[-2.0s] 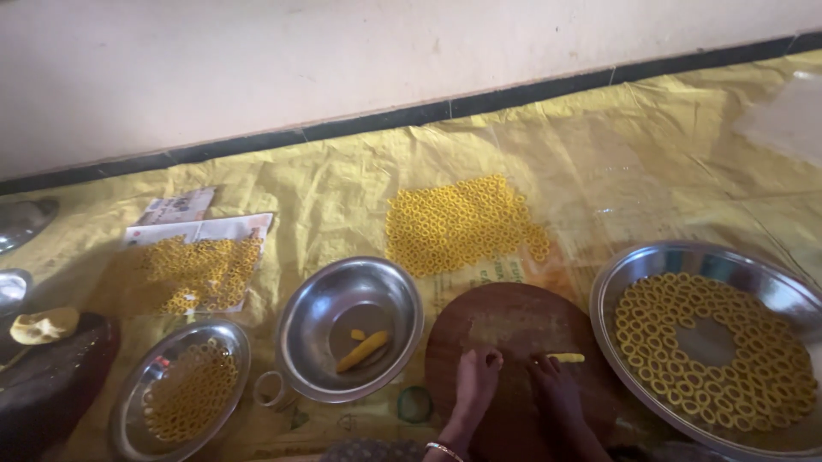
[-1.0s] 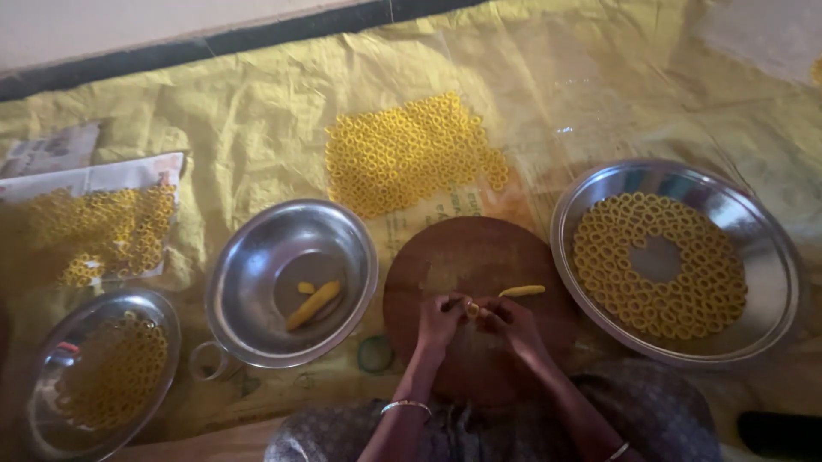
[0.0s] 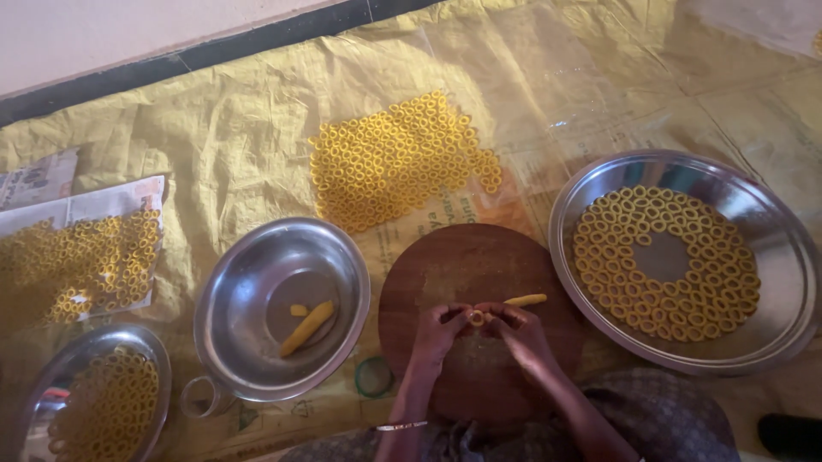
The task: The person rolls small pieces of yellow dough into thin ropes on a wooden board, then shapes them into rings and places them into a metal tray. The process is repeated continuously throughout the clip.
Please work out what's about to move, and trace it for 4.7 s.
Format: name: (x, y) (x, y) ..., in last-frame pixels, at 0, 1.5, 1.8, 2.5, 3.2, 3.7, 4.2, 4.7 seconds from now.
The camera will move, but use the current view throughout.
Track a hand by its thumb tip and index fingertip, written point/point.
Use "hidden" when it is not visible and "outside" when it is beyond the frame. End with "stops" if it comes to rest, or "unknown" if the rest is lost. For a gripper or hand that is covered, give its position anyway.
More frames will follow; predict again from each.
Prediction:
small yellow dough ring: (477, 317) (492, 313) (567, 254) (650, 251) (647, 253) (643, 249) (642, 249) (648, 263)
right hand: (490, 318)/(481, 310) (497, 312)/(505, 305) (574, 263)/(577, 254) (655, 251)/(661, 247) (656, 253)/(657, 249) (649, 257)/(644, 249) (642, 253)/(645, 248) (658, 259)/(661, 254)

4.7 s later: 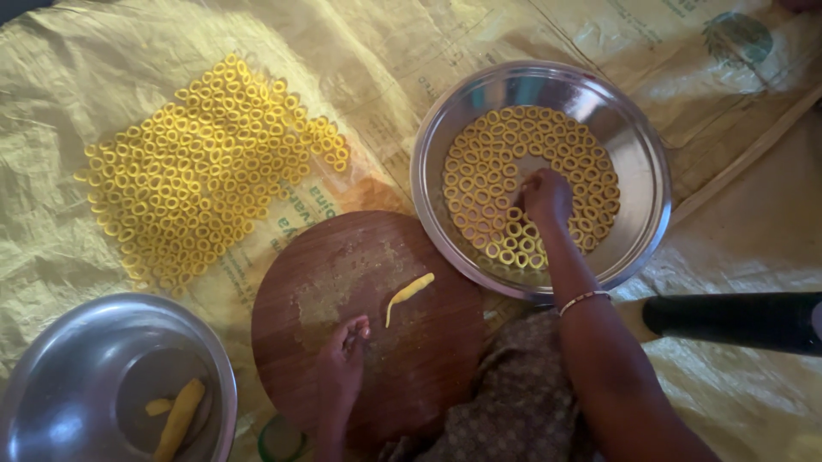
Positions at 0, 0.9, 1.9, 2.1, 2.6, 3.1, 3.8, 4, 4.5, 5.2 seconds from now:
tapered yellow dough rope: (410, 290) (410, 290) (377, 318) (371, 319) (359, 315) (368, 306) (376, 308) (381, 315) (388, 312) (382, 299)
left hand: (365, 329)/(365, 321) (365, 323)/(363, 314) (349, 328)/(351, 327) (326, 331)/(321, 323) (311, 333)/(304, 329) (323, 327)/(315, 322) (328, 321)/(322, 321) (327, 323)/(324, 323) stops
right hand: (527, 186)/(528, 180) (462, 213)/(461, 206) (402, 320)/(381, 306) (410, 338)/(376, 300) (357, 337)/(341, 298) (358, 333)/(347, 293) (372, 342)/(357, 304) (386, 360)/(369, 325) (389, 361)/(375, 321) (375, 330)/(362, 292)

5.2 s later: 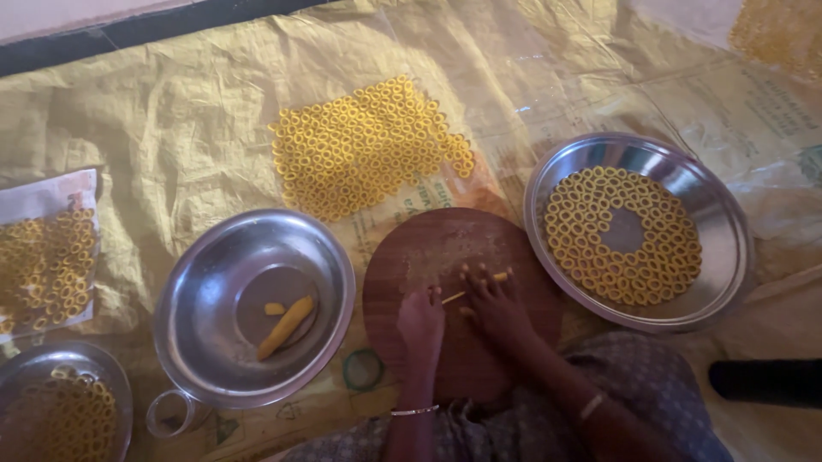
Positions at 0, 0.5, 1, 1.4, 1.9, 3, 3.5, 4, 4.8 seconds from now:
tapered yellow dough rope: (480, 285) (486, 288) (490, 289) (494, 293) (485, 283) (499, 280) stops
left hand: (438, 289)/(431, 292) (437, 290)/(431, 292) (436, 294)/(430, 294) (435, 293)/(428, 293) (447, 299)/(439, 286) (463, 295)/(459, 300) (463, 300)/(463, 298) (465, 299)/(467, 298) (465, 301)/(458, 296)
right hand: (464, 312)/(465, 276) (473, 322)/(473, 286) (479, 327)/(479, 291) (485, 334)/(482, 293) (506, 285)/(499, 264) (482, 312)/(478, 303) (481, 304)/(480, 300) (481, 305)/(476, 300) (484, 303)/(471, 293)

